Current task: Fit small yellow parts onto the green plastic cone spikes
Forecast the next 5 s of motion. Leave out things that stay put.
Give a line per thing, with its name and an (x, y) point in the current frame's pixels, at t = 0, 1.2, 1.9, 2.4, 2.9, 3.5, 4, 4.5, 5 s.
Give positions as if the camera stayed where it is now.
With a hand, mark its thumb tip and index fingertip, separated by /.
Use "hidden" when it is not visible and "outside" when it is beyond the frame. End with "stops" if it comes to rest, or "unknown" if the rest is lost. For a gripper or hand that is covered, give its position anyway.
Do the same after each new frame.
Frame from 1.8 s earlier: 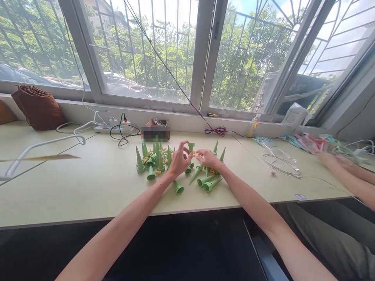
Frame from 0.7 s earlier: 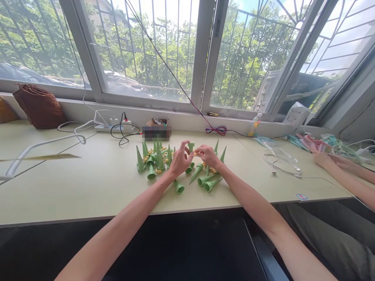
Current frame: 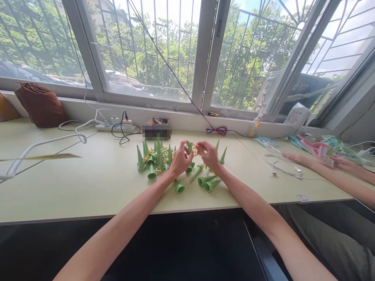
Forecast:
right hand: (197, 146)/(196, 147) (197, 146)/(196, 147) (196, 147)/(196, 147) (196, 147)/(197, 149) (196, 148)/(197, 151) (196, 148)/(199, 153) (196, 147)/(203, 155) (193, 150)/(194, 147) (193, 150)/(194, 152)

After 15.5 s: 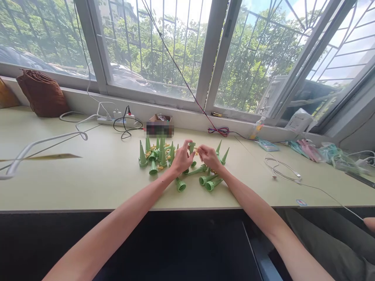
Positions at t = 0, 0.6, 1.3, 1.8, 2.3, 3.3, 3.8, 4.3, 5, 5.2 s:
right hand: (198, 148)/(200, 155) (199, 146)/(199, 154) (200, 145)/(200, 155) (201, 144)/(202, 157) (197, 147)/(196, 147) (196, 150)/(194, 153) (197, 150)/(198, 156) stops

